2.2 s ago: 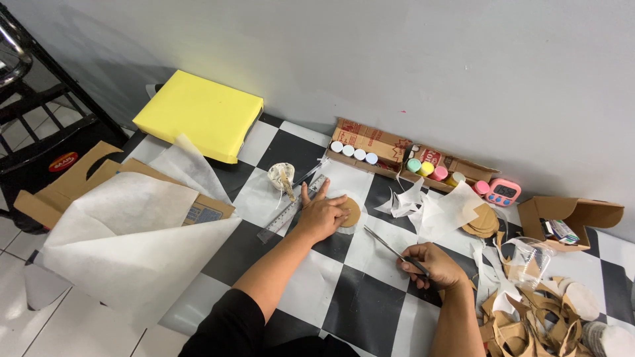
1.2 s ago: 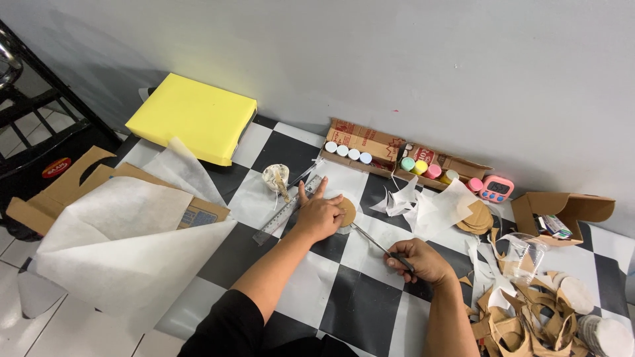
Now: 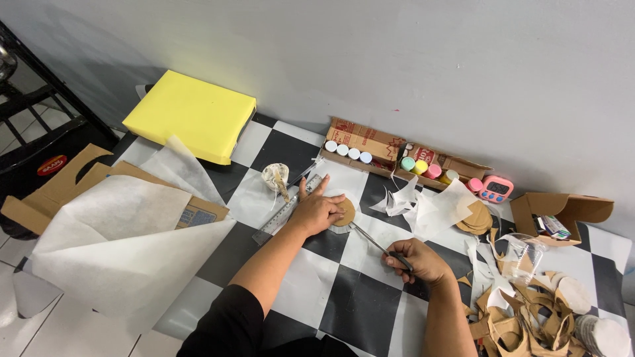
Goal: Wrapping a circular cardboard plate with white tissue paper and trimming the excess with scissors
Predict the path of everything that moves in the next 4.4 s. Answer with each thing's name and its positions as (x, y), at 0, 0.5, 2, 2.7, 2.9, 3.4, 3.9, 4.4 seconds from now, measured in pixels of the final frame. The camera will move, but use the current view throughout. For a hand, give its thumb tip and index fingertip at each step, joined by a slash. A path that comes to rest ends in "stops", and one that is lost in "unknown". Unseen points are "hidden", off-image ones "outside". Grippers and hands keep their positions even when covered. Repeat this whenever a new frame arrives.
right hand: (382, 262)/(385, 263) (393, 263)/(394, 267) (381, 259)/(383, 264) (383, 267)/(387, 267) (395, 264)/(397, 270) (382, 258)/(384, 264) stops

